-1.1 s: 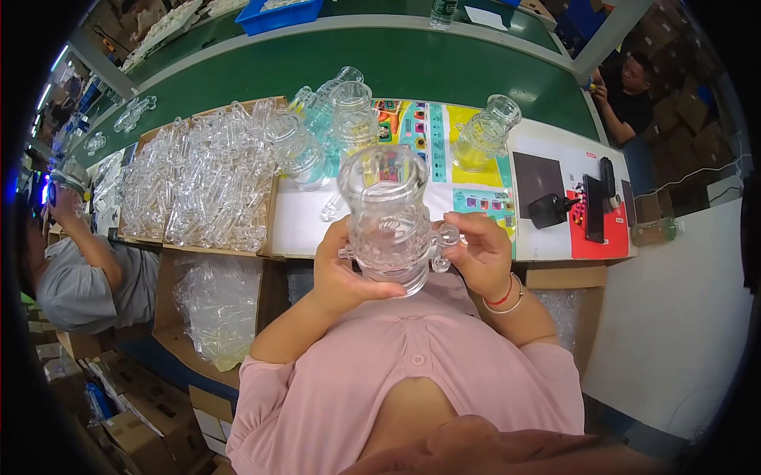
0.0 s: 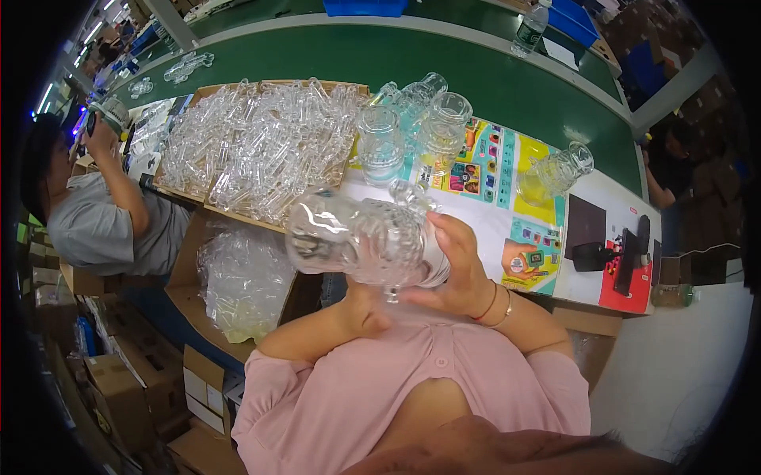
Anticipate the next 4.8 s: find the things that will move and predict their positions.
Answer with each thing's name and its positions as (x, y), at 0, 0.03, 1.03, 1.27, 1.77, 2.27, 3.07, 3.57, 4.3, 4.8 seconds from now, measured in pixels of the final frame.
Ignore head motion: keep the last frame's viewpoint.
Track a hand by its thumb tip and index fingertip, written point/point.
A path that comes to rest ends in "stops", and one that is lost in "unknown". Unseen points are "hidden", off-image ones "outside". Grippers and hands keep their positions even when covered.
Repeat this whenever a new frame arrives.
clear plastic bear-shaped body: (370, 241) (373, 242) (378, 240) (397, 241) (408, 247) (449, 364) (439, 284) (476, 210) (491, 173) (491, 173)
yellow cloth: (249, 323) (249, 323) (249, 323) (249, 323) (249, 323) (249, 323) (249, 323) (249, 323) (229, 327) (242, 320)
right hand: (416, 286)/(443, 226) (410, 283)/(435, 222) (429, 242)/(420, 208) (492, 233)/(443, 208) (476, 277)/(452, 221) (488, 371)/(441, 329) (483, 261)/(485, 247) (499, 236)/(494, 218) (549, 255)/(556, 241) (590, 275)/(602, 270)

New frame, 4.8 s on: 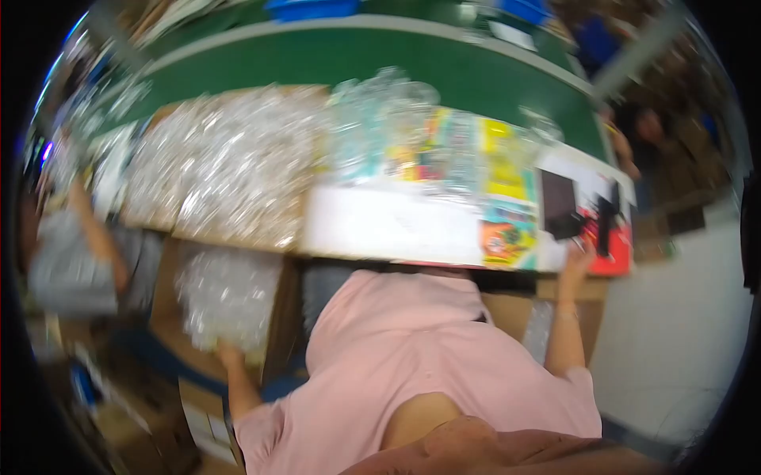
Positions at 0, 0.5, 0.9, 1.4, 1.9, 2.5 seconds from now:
yellow cloth: (226, 344) (155, 342) (351, 328) (454, 392) (473, 366) (395, 268)
black glue bottle with needle tip: (566, 226) (591, 226) (474, 297) (417, 304) (421, 291) (422, 293)
left hand: (235, 334)/(226, 328) (148, 347)/(133, 342) (323, 306)/(224, 270) (366, 277)/(362, 243) (373, 273)/(372, 256) (317, 272)/(308, 240)
right hand: (572, 245)/(583, 238) (564, 222)/(566, 217) (457, 311)/(445, 284) (410, 317)/(397, 284) (418, 297)/(413, 267) (422, 300)/(415, 272)

